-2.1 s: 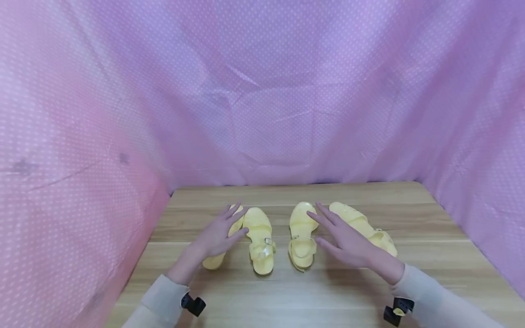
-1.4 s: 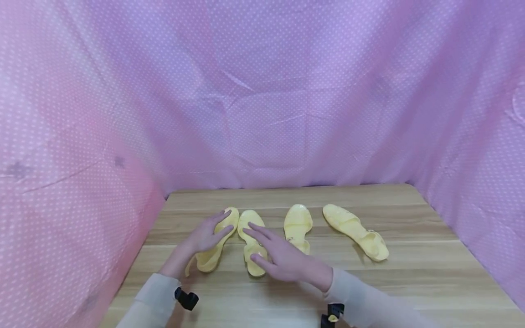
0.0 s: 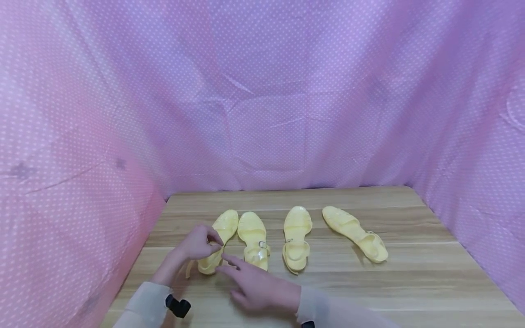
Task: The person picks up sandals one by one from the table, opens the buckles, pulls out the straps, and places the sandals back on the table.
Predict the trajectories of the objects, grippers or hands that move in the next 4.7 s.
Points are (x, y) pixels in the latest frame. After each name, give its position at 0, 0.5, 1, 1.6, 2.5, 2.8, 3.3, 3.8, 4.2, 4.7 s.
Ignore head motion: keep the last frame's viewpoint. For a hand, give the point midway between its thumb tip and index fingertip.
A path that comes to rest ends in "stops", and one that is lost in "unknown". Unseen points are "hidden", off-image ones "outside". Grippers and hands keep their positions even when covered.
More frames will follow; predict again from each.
yellow jelly sandal: (218, 242) (229, 259) (251, 279) (266, 285) (270, 293) (267, 292) (265, 293) (265, 293) (267, 286) (268, 281)
left hand: (218, 249) (235, 259) (257, 278) (283, 285) (277, 309) (269, 305) (263, 313) (268, 315) (265, 306) (267, 298)
right hand: (220, 282) (233, 279) (275, 292) (292, 294) (275, 306) (269, 302) (263, 309) (269, 308) (267, 300) (271, 290)

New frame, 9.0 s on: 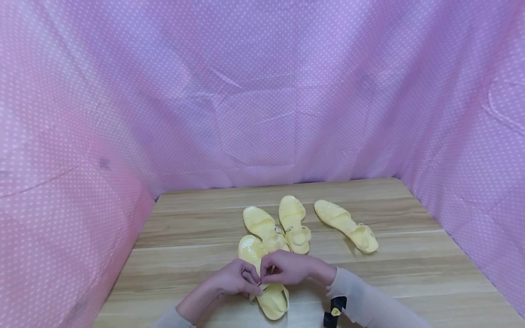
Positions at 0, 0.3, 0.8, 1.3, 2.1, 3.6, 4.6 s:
right hand: (261, 284) (259, 284) (260, 283) (261, 284) (258, 286) (261, 285) (246, 284)

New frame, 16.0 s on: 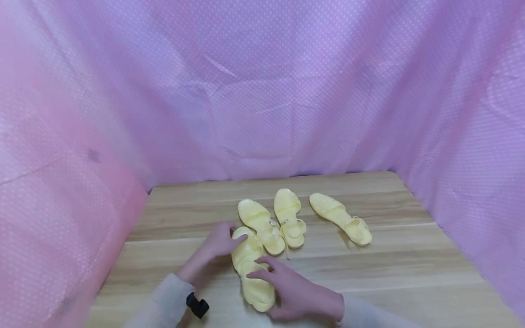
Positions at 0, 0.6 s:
yellow jelly sandal: (251, 268) (216, 240)
left hand: (240, 239) (220, 212)
right hand: (254, 298) (210, 265)

